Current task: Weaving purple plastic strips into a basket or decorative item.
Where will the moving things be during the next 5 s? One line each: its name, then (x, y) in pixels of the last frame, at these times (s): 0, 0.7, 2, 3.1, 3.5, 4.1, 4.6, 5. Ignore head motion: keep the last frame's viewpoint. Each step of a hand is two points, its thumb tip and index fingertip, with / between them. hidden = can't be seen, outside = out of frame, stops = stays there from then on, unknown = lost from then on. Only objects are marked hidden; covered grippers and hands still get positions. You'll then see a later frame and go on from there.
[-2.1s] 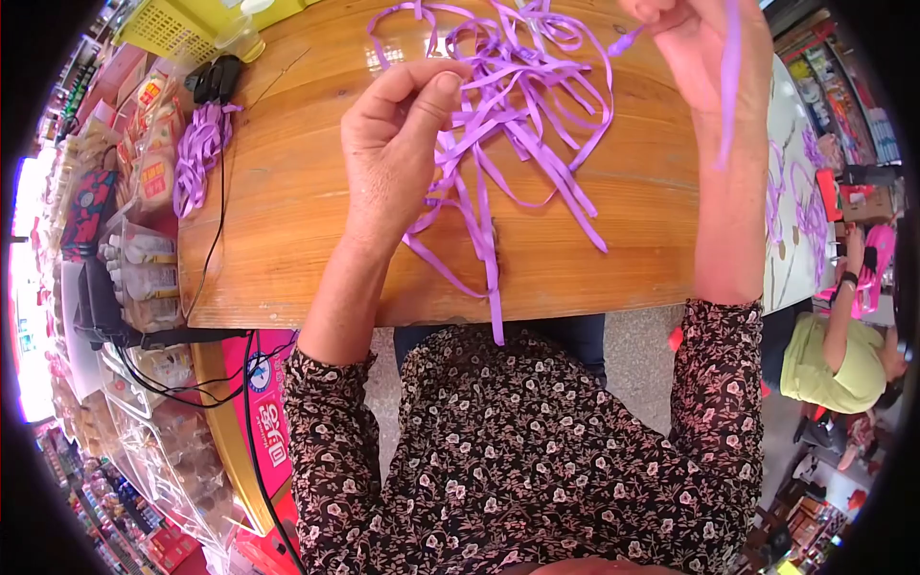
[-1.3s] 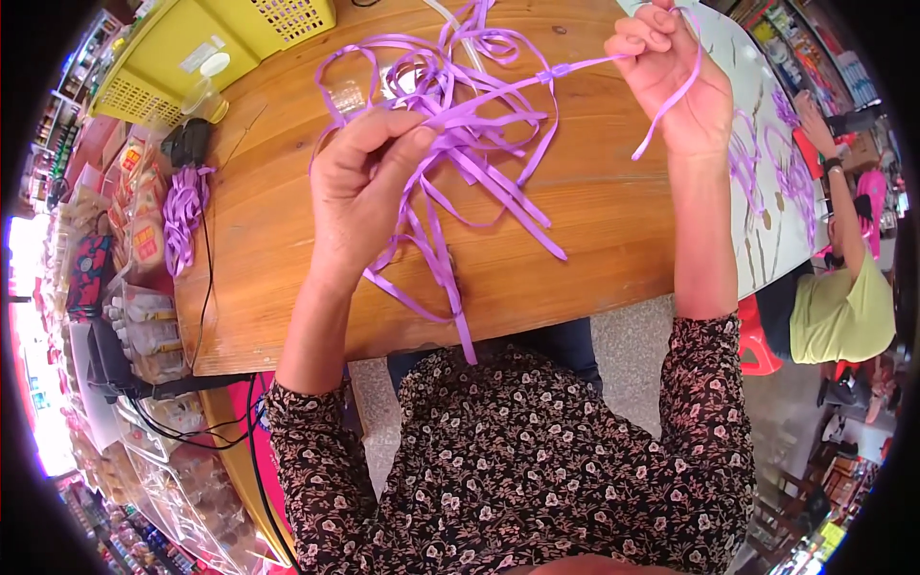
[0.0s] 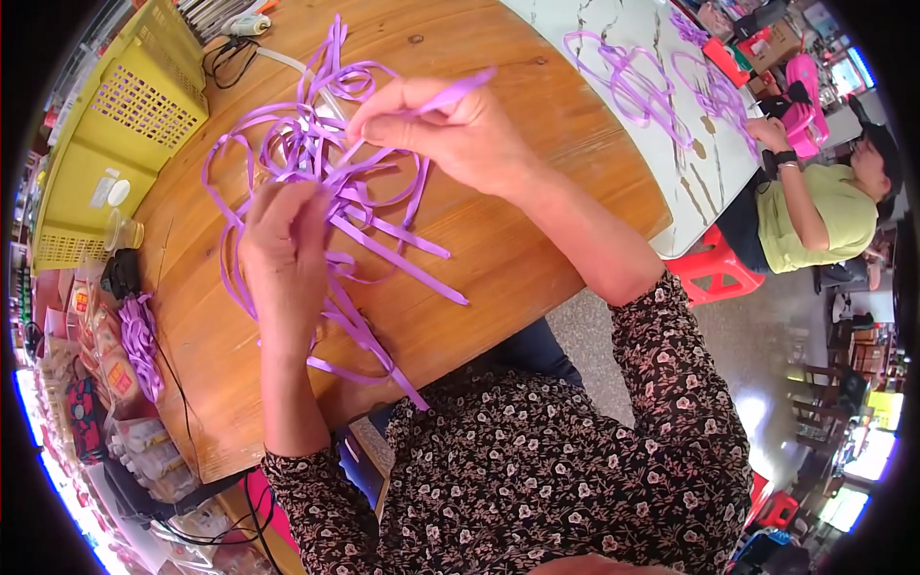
purple ribbon with plastic clasps: (349, 158) (348, 172) (351, 173) (351, 192) (338, 186) (348, 184) stops
left hand: (325, 201)/(327, 191) (329, 188)/(333, 179) (333, 194)/(332, 180) (349, 195)/(358, 192) (344, 197)/(350, 192) (343, 190)/(350, 190) (354, 190)/(356, 189) (338, 196)/(346, 185)
right hand: (368, 136)/(352, 131) (373, 149)/(354, 140) (378, 194)/(344, 183) (373, 186)/(351, 179) (381, 181)/(340, 177) (372, 172)/(348, 148) (370, 182)/(364, 176) (369, 176)/(357, 174)

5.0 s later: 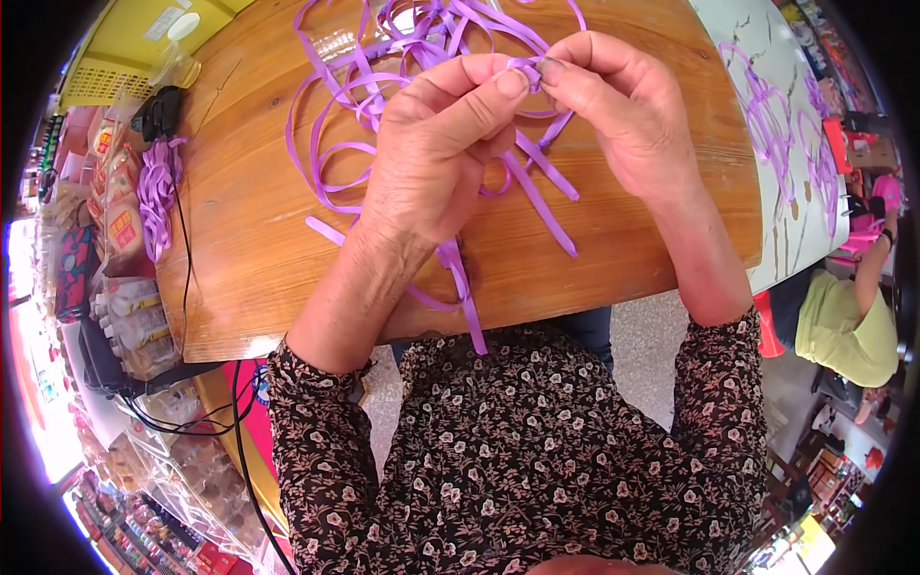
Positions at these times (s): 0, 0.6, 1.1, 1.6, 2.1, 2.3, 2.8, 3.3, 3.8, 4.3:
purple ribbon with plastic clasps: (526, 70) (520, 68) (538, 66) (539, 63) (537, 66) (533, 67) (524, 64) (519, 57) (404, 109) (426, 45)
left hand: (512, 77)/(521, 71) (513, 76)/(524, 76) (525, 86)/(530, 63) (500, 60)/(521, 68) (509, 71)/(523, 79) (528, 71)/(537, 83) (493, 56)/(498, 64) (473, 55)/(488, 74) (150, 81)/(185, 70) (169, 96)/(171, 90)
right hand: (553, 74)/(535, 66) (549, 89)/(540, 66) (571, 73)/(566, 57) (580, 63)/(568, 46) (554, 76)/(542, 17) (558, 99)/(553, 62) (569, 68)/(564, 44) (500, 149)/(479, 80) (488, 149)/(460, 137) (594, 32)/(578, 37)

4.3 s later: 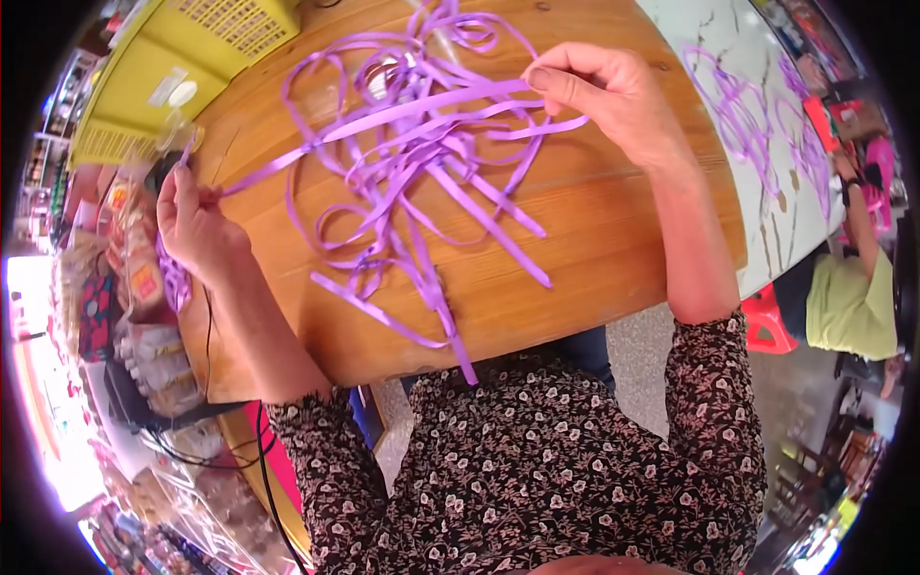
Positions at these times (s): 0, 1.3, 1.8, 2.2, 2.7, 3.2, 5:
purple ribbon with plastic clasps: (395, 114) (478, 124) (480, 120) (467, 159) (470, 123) (461, 134) (465, 141)
left hand: (183, 165)/(183, 157) (474, 137)/(481, 130) (460, 138)/(459, 129) (452, 137)/(449, 130) (457, 145)/(460, 130) (453, 146)/(464, 145) (468, 149)/(466, 147)
right hand: (536, 79)/(526, 85) (508, 131)/(493, 115) (517, 109)/(503, 91) (499, 180)/(480, 171) (495, 137)/(465, 110) (480, 151)/(463, 119) (494, 147)/(481, 137)

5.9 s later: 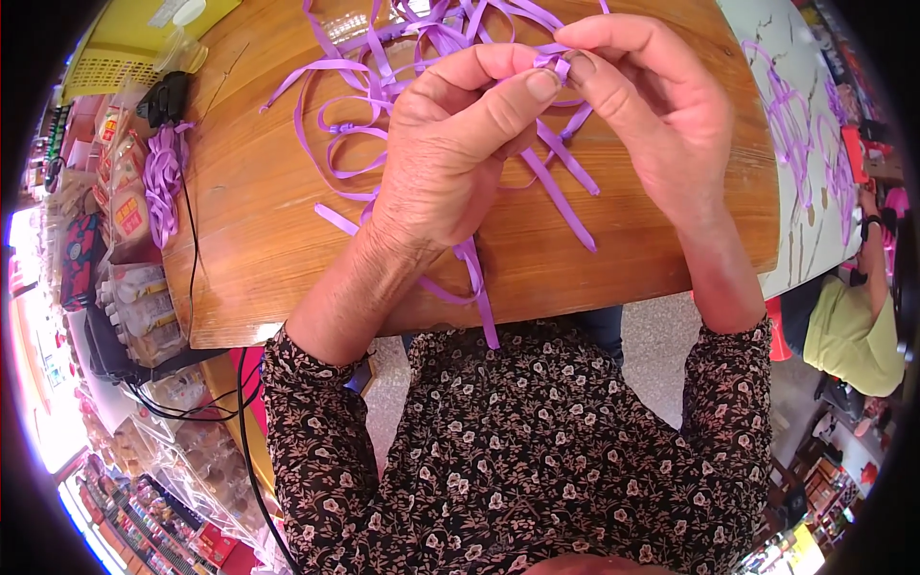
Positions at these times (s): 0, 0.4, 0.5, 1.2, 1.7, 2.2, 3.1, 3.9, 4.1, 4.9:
purple ribbon with plastic clasps: (553, 63) (546, 63) (548, 66) (567, 62) (562, 69) (544, 58) outside (472, 110) (479, 109) (466, 127)
left hand: (545, 75)/(542, 59) (540, 77)/(542, 65) (542, 85)/(547, 67) (546, 78)/(555, 63) (540, 75)/(556, 73) (514, 73)/(518, 61) (374, 46)/(377, 30) (443, 69)/(503, 113) (455, 82)/(503, 113) (404, 153)/(406, 148)
right hand: (585, 65)/(566, 41) (583, 83)/(570, 59) (585, 83)/(570, 64) (609, 60)/(593, 42) (576, 86)/(554, 24) (602, 78)/(589, 53) (810, 35)/(803, 29) (502, 138)/(484, 76) (518, 129)/(506, 90) (558, 109)/(538, 99)

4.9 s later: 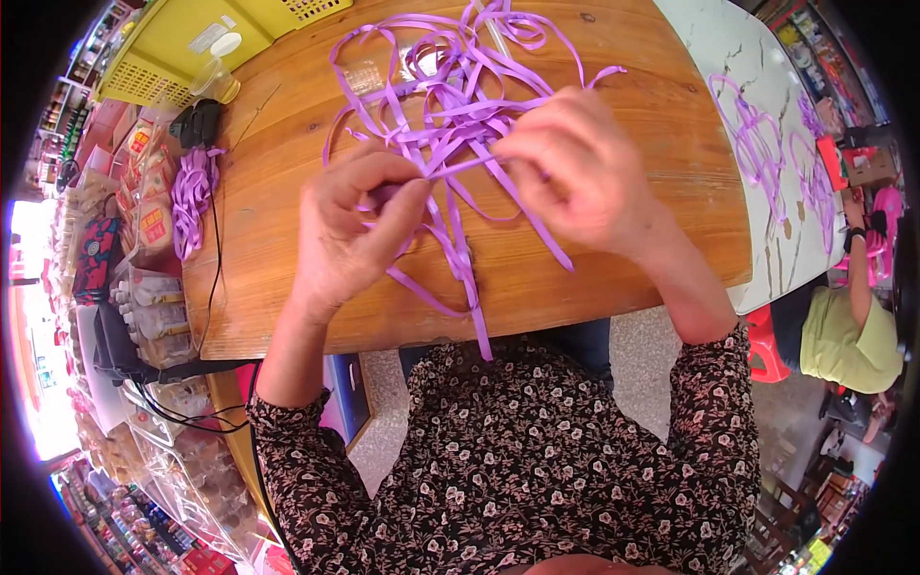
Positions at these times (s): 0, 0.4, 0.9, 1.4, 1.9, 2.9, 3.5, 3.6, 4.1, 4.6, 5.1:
purple ribbon with plastic clasps: (463, 167) (449, 117) (442, 118) (445, 160) (480, 204) (468, 192) (474, 195) (462, 189) (466, 185) (467, 189) (472, 193)
left hand: (415, 187)/(417, 183) (247, 201)/(248, 196) (181, 237)/(183, 225) (214, 196)/(217, 178) (357, 184)/(362, 162) (437, 193)/(458, 194) (453, 205)/(460, 197) (445, 201)/(450, 188) (452, 204)/(448, 183) (455, 205)/(452, 191) (466, 209)/(461, 199)
right hand: (532, 152)/(514, 143) (705, 107)/(699, 95) (739, 118)/(735, 106) (773, 127)/(768, 98) (663, 97)/(642, 68) (469, 207)/(451, 174) (487, 202)/(468, 179) (479, 203)/(457, 176) (490, 195)/(467, 156) (488, 195)/(474, 174) (490, 194)/(479, 177)

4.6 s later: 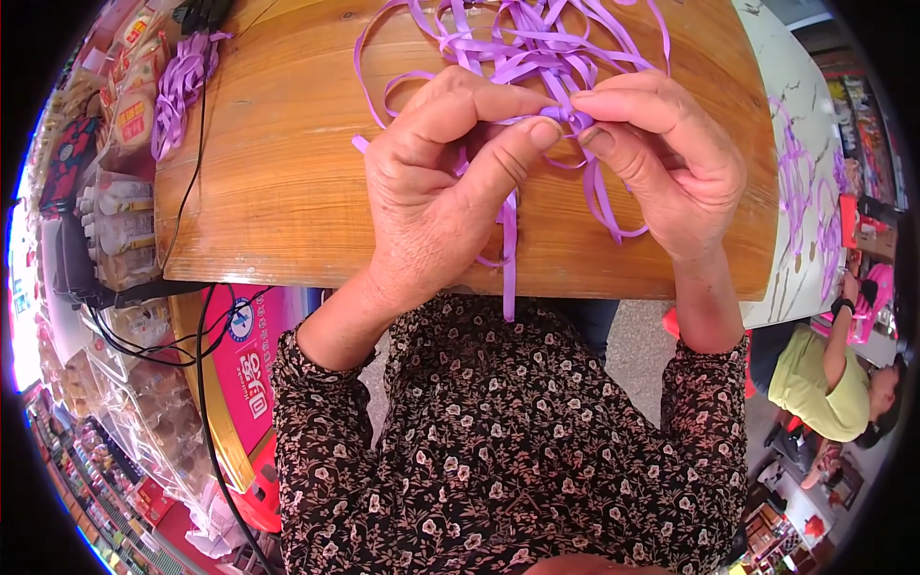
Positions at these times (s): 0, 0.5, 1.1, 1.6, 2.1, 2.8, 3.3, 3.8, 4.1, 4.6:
purple ribbon with plastic clasps: (566, 116) (571, 124) (578, 148) (598, 159) (581, 132) (511, 141) (515, 150) (569, 165) (575, 142) (577, 135)
left hand: (545, 131)/(545, 114) (555, 140)/(554, 126) (556, 154)/(559, 140) (527, 195)/(570, 144) (552, 138)/(561, 118) (485, 82)/(480, 70) (493, 85)/(491, 70) (534, 127)/(531, 113) (548, 149)/(553, 129) (570, 163)/(563, 127)
right hand: (588, 133)/(586, 103) (590, 133)/(591, 107) (595, 151)/(599, 130) (607, 162)/(609, 147) (597, 133)/(567, 138) (563, 141)/(563, 122) (535, 169)/(550, 160) (585, 180)/(588, 162) (594, 156)/(594, 120) (603, 146)/(598, 102)

